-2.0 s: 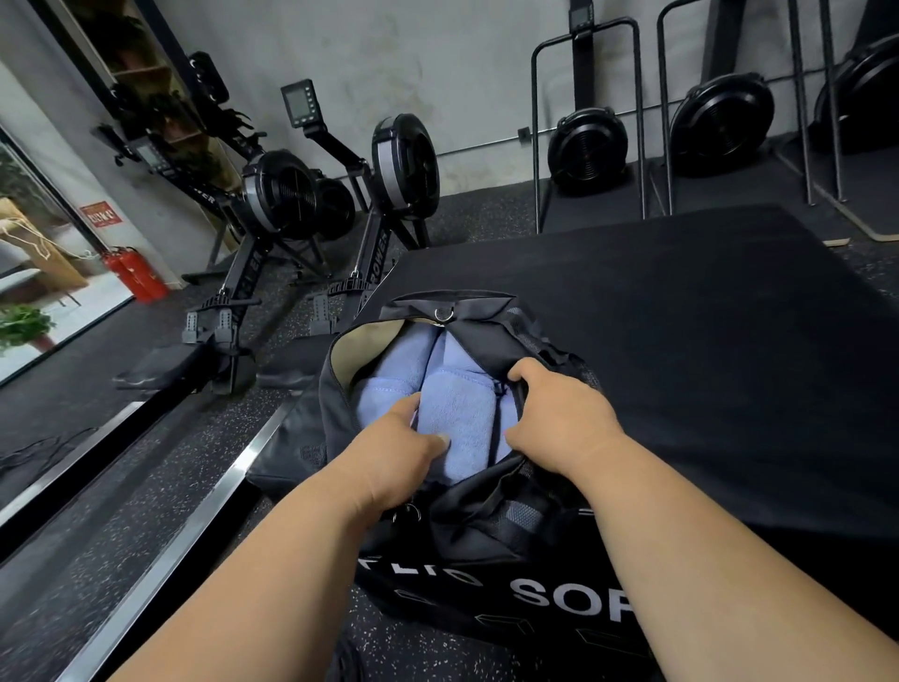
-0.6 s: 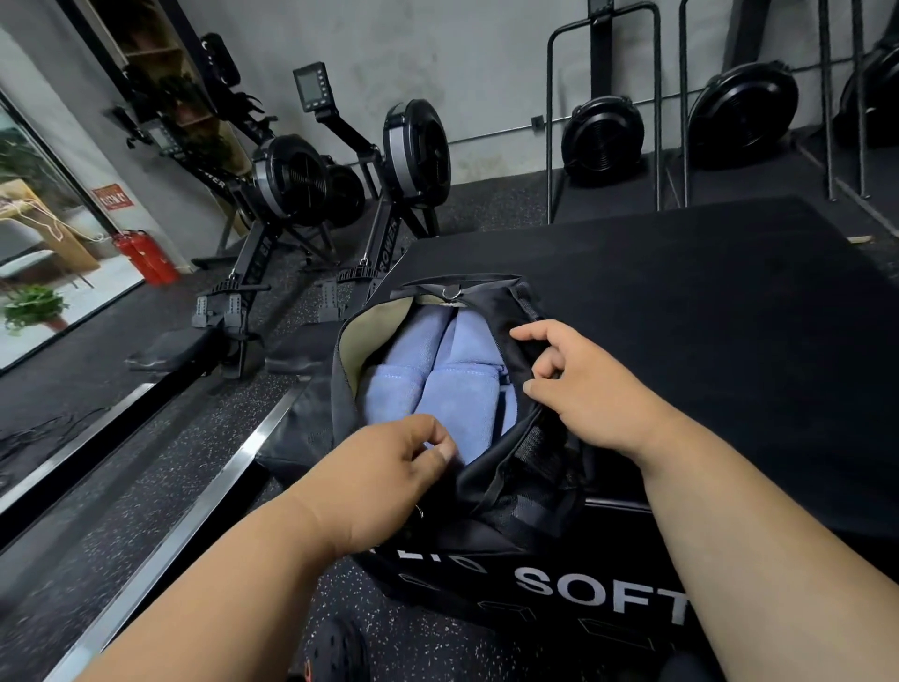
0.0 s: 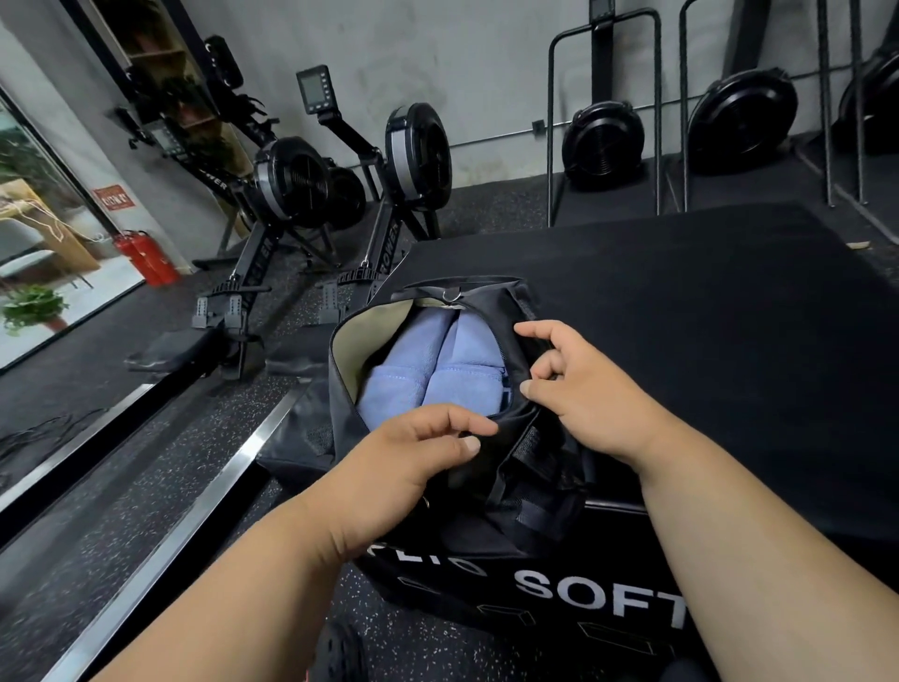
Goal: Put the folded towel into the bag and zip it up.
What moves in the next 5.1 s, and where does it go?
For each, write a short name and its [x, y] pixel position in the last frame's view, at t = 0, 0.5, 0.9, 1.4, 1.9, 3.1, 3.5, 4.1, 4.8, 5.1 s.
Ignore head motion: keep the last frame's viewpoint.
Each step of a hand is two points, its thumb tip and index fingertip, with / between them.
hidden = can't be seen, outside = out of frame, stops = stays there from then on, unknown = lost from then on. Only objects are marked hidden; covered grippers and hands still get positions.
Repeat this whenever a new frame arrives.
black duffel bag: [452, 422] [489, 418] [482, 411] [455, 410] [434, 418] [434, 426] [426, 425] [446, 461] [479, 391] [516, 429]
left hand: [478, 447]/[493, 432] [486, 308]/[518, 300] [458, 264]/[484, 267] [407, 290]/[421, 296] [388, 452]/[390, 413] [390, 539]/[380, 477] [356, 523]/[330, 515] [310, 469]/[310, 426] [336, 311]/[350, 256] [380, 369]/[387, 317]
right hand: [525, 381]/[515, 326] [562, 350]/[544, 306] [554, 344]/[538, 300] [513, 332]/[504, 290] [479, 336]/[484, 291] [449, 328]/[460, 321] [457, 297]/[466, 300] [548, 320]/[526, 318] [637, 290]/[635, 283] [678, 351]/[672, 338]

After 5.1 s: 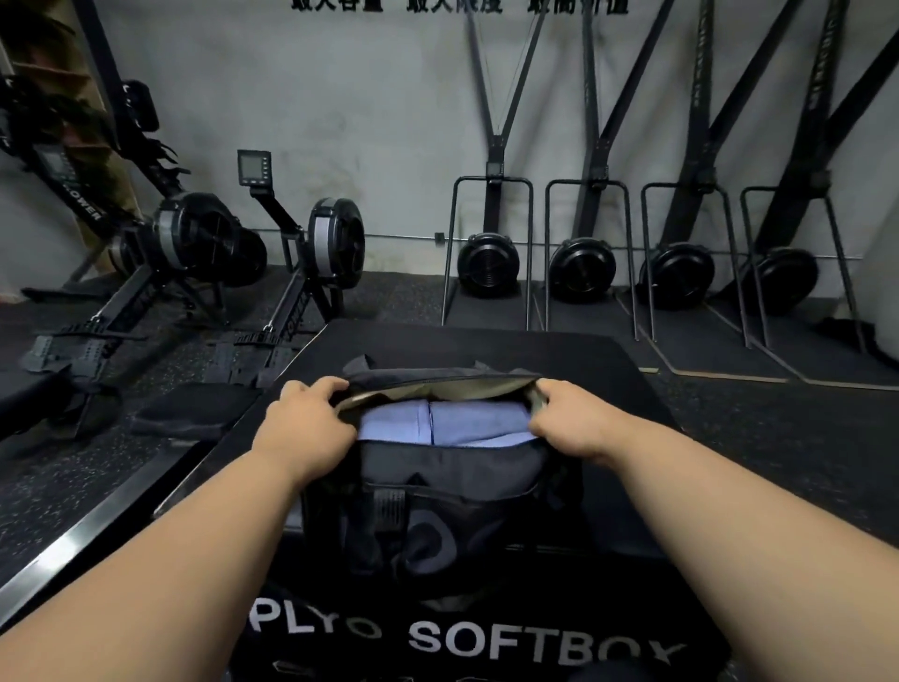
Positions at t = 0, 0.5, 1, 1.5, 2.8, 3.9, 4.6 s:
black duffel bag: [442, 475] [452, 502] [449, 526] [431, 529] [428, 508] [475, 413] [471, 417]
left hand: [338, 425]/[344, 384] [319, 466]/[341, 439] [380, 526]/[393, 499] [325, 551]/[341, 550] [352, 483]/[322, 483] [381, 396]/[379, 364] [374, 399]/[374, 348]
right hand: [547, 425]/[544, 416] [555, 456]/[550, 440] [542, 497]/[493, 470] [480, 520]/[452, 508] [500, 417]/[514, 436] [563, 380]/[572, 391] [571, 409]/[554, 370]

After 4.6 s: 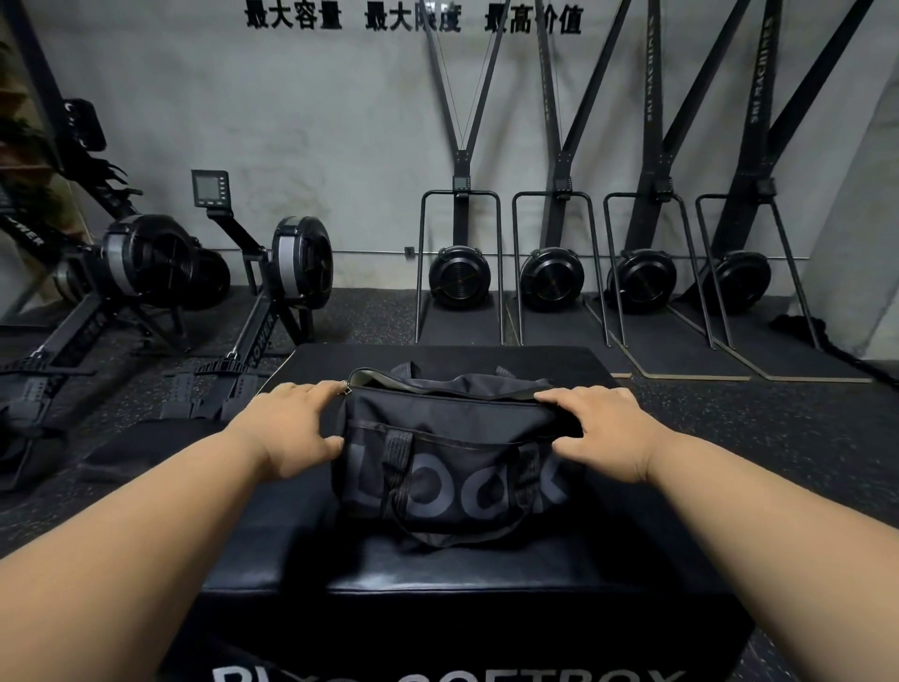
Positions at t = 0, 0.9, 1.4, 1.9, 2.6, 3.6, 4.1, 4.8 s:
black duffel bag: [452, 453] [449, 453] [459, 462] [454, 472] [441, 471] [439, 483] [442, 478] [426, 482]
left hand: [346, 440]/[344, 383] [350, 392]/[346, 382] [335, 424]/[336, 402] [325, 448]/[332, 421] [313, 434]/[311, 443] [288, 454]/[270, 446] [292, 440]/[287, 440] [268, 432]/[266, 431]
right hand: [556, 439]/[536, 396] [404, 434]/[406, 397] [376, 446]/[375, 412] [334, 449]/[348, 438] [326, 465]/[334, 443] [390, 418]/[397, 442] [412, 432]/[410, 445] [468, 401]/[482, 418]

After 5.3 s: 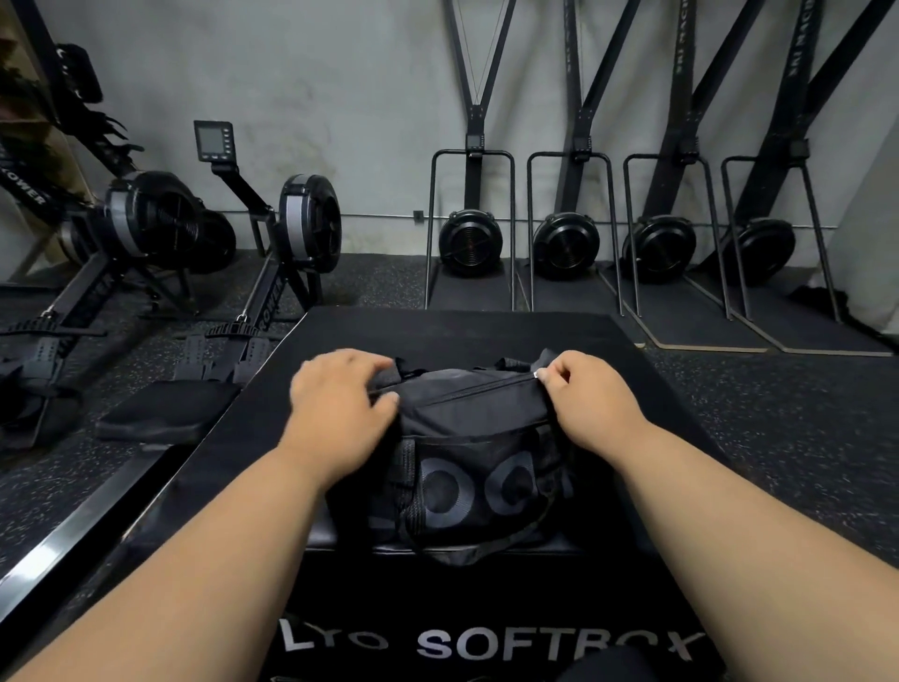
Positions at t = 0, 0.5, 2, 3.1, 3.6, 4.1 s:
black duffel bag: [457, 450] [462, 447] [461, 435] [441, 408] stops
left hand: [394, 391]/[387, 363] [500, 417]/[481, 371] [331, 369]/[325, 399] [345, 412]/[362, 439] [373, 414]/[383, 456] [405, 325]/[419, 357]
right hand: [543, 367]/[557, 391] [535, 375]/[547, 400] [592, 373]/[585, 391] [568, 438]/[541, 477] [541, 406]/[514, 449] [479, 323]/[468, 364]

